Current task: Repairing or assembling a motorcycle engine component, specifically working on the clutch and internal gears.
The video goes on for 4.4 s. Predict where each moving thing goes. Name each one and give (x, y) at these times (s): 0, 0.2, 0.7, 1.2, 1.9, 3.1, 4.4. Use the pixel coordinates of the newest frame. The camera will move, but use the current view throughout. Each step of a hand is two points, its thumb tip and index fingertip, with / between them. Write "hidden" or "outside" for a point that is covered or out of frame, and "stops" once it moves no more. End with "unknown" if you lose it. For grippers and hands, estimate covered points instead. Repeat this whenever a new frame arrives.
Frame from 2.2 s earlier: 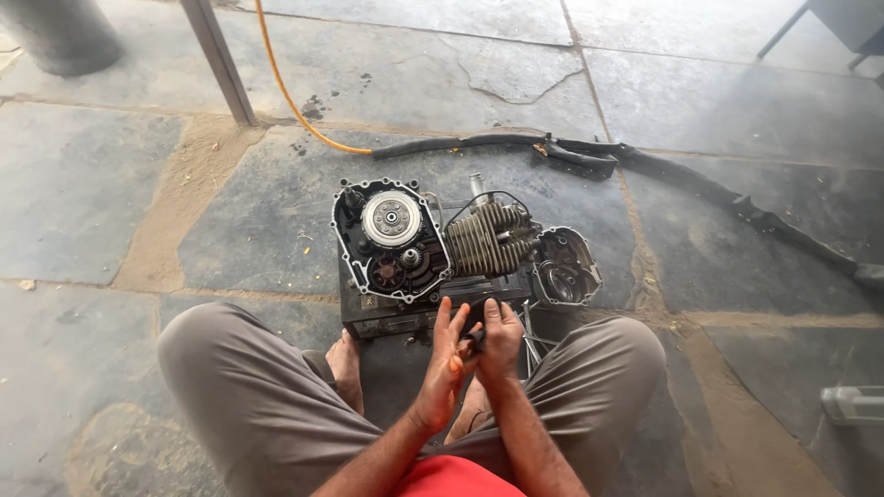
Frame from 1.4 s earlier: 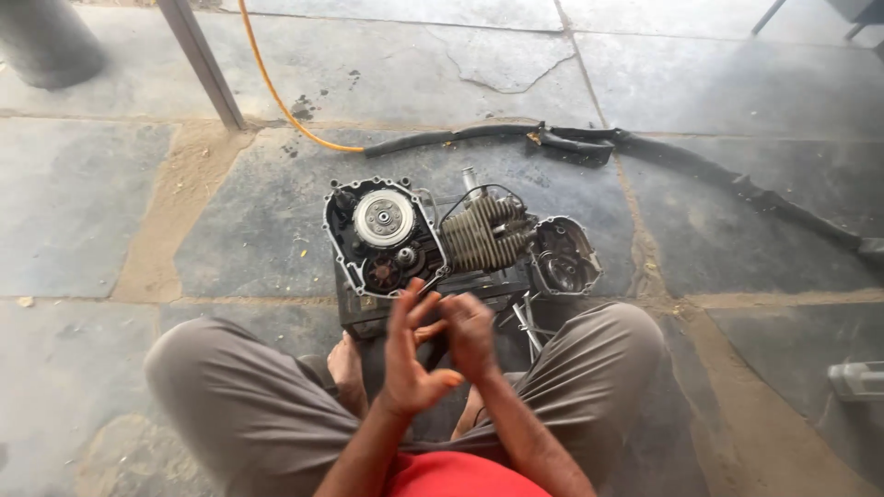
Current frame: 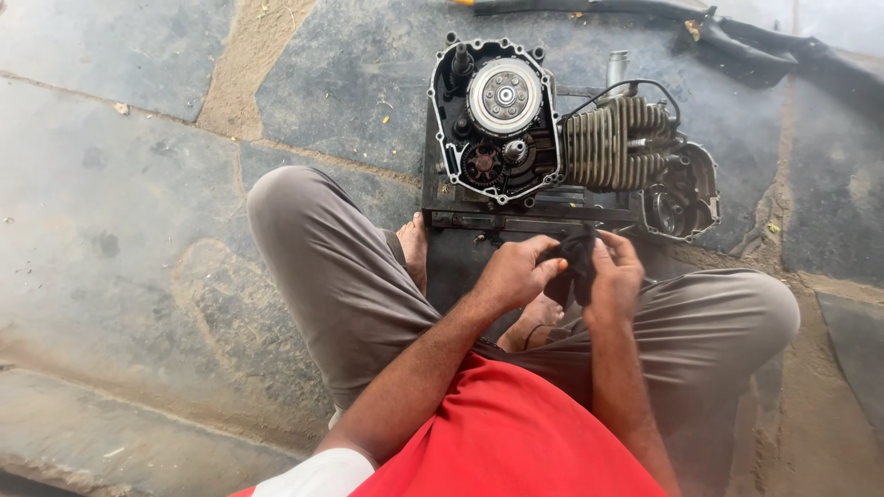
black cloth rag: (575, 262) (562, 270) (558, 259) (537, 252) (590, 230) hidden hidden
left hand: (564, 262)/(561, 253) (564, 265)/(559, 255) (553, 258)/(539, 255) (526, 247)/(539, 234) (554, 256)/(583, 247) (518, 92)/outside (339, 279)/outside
right hand: (596, 240)/(598, 232) (566, 240)/(569, 228) (552, 237)/(556, 221) (548, 248)/(553, 223) (583, 233)/(586, 215) outside outside

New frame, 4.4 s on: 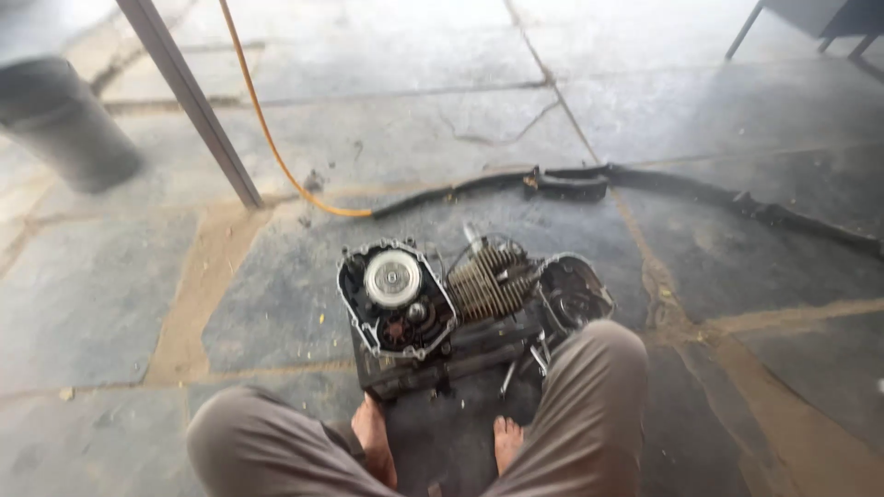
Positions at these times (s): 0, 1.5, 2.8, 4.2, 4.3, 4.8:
left hand: outside/(139, 254) (412, 380)/(426, 364) (495, 398)/(492, 388) (512, 432)/(507, 408) (502, 424)/(494, 399) (493, 449)/(481, 433)
right hand: (813, 339)/(749, 348) (445, 391)/(437, 376) (678, 305)/(676, 300) unknown

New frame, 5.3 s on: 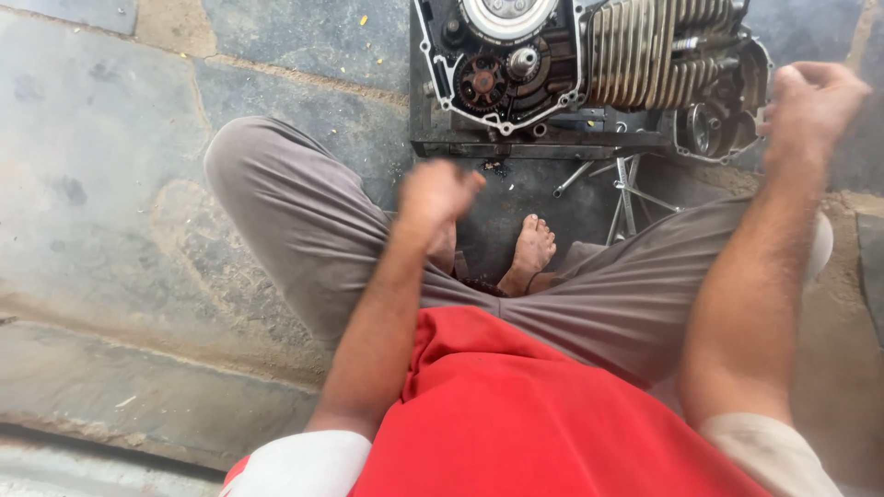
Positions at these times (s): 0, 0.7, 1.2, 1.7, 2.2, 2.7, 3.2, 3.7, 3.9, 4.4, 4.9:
motorcycle engine on metal stand: (555, 52) (555, 52) (568, 24) (544, 29) (548, 28) (546, 21) (542, 4) stops
left hand: (475, 176)/(453, 188) (378, 47)/(419, 65) (406, 61)/(422, 78) (399, 115)/(419, 118) (442, 131)/(463, 128) (443, 129)/(459, 131) (509, 161)/(520, 164) (535, 180)/(525, 182) (534, 182)/(525, 190) (538, 202)/(537, 197) (542, 204)/(525, 207)
right hand: (782, 73)/(790, 62) (665, 123)/(625, 144) (654, 109)/(629, 115) (643, 70)/(628, 81) (672, 23)/(640, 32) (742, 48)/(732, 49) (590, 177)/(604, 159) (540, 188)/(545, 183) (540, 192)/(548, 185) (554, 200)/(548, 191) (551, 196)/(548, 185)

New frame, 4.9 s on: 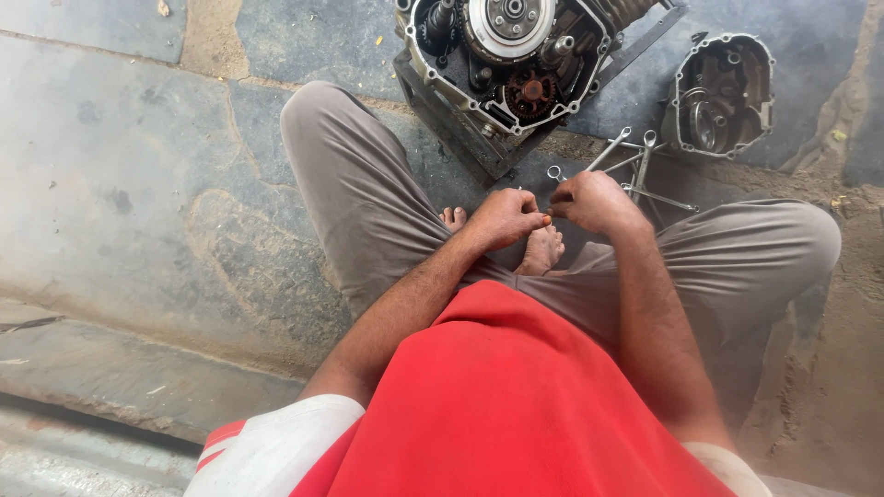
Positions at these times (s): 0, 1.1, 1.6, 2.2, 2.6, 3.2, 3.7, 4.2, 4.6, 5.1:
silver ring spanner: (660, 197) (660, 197) (660, 197) (660, 197) (660, 197) (660, 197) (660, 197) (660, 197) (650, 184) (632, 160)
left hand: (549, 220)/(533, 223) (540, 223)/(536, 222) (552, 217)/(516, 221) (545, 226)/(526, 237) (545, 236)/(533, 232) (546, 239)/(536, 234) (546, 241)/(537, 235) (548, 274)/(543, 262) (552, 265)/(551, 253) (555, 248)/(547, 239)
right hand: (557, 211)/(554, 201) (557, 211)/(558, 200) (556, 212)/(558, 199) (557, 213)/(558, 199) (556, 214)/(558, 200) (556, 214)/(559, 200) (562, 212)/(564, 200) (682, 142)/(687, 149) (616, 199)/(614, 178) (607, 184)/(613, 178)

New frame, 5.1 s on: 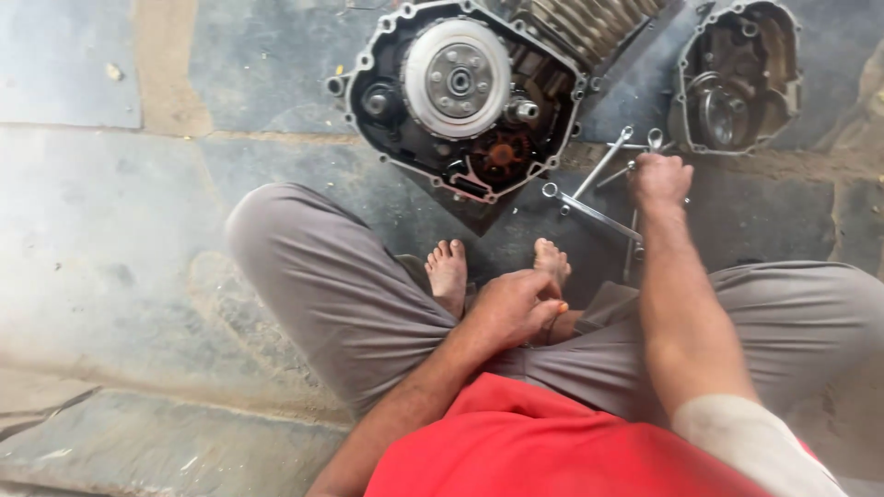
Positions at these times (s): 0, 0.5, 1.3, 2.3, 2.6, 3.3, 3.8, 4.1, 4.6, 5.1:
silver ring spanner: (655, 166) (660, 199) (414, 207) (388, 226) (390, 187) (377, 212) (351, 198) (348, 188) (368, 178) (395, 147)
left hand: (561, 310)/(552, 297) (439, 172)/(428, 160) (414, 103)/(390, 24) (403, 98)/(395, 37) (391, 98)/(399, 43) (401, 96)/(397, 39) (415, 40)/(405, 32) (412, 56)/(402, 27) (406, 37)/(396, 20) (416, 56)/(398, 30)
right hand: (629, 178)/(636, 169) (648, 121)/(631, 125) (461, 102)/(461, 114) (454, 114)/(444, 126) (466, 112)/(475, 142) (467, 152)/(451, 141) (462, 117)/(460, 130) (460, 119)/(459, 139) (463, 119)/(446, 134) (474, 105)/(468, 130)

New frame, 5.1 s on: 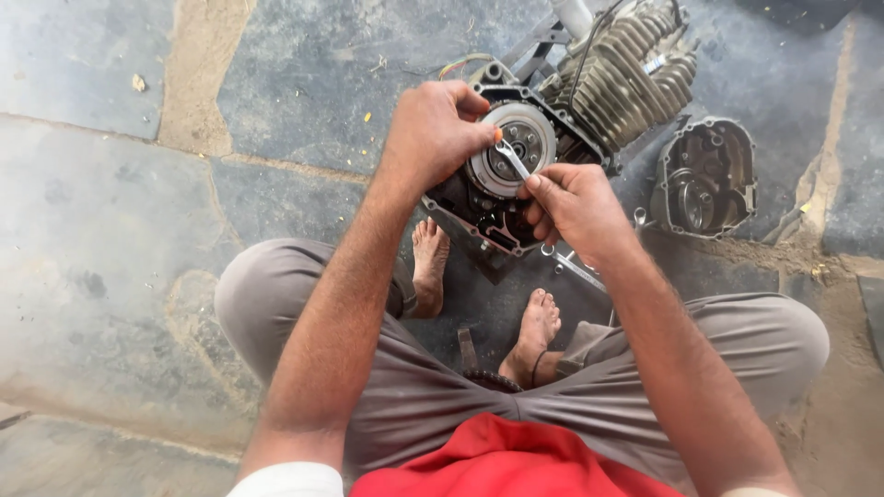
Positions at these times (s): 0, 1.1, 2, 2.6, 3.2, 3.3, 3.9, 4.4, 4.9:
silver ring spanner: (541, 197) (478, 235) (543, 218) (543, 212) (498, 225) (532, 219) (471, 216) (548, 244) (561, 231)
left hand: (496, 132)/(482, 109) (503, 150)/(485, 119) (486, 118)/(475, 112) (496, 148)/(480, 118) (505, 121)/(482, 119) (506, 118)/(482, 121) (504, 137)/(480, 129) (522, 132)/(485, 112) (514, 173)/(489, 112)
right hand: (531, 177)/(521, 196) (477, 225)/(464, 223) (543, 211)/(523, 215) (538, 209)/(525, 216) (497, 216)/(480, 223) (527, 210)/(509, 220) (477, 200)/(462, 205) (548, 239)/(529, 249) (555, 225)/(543, 239)

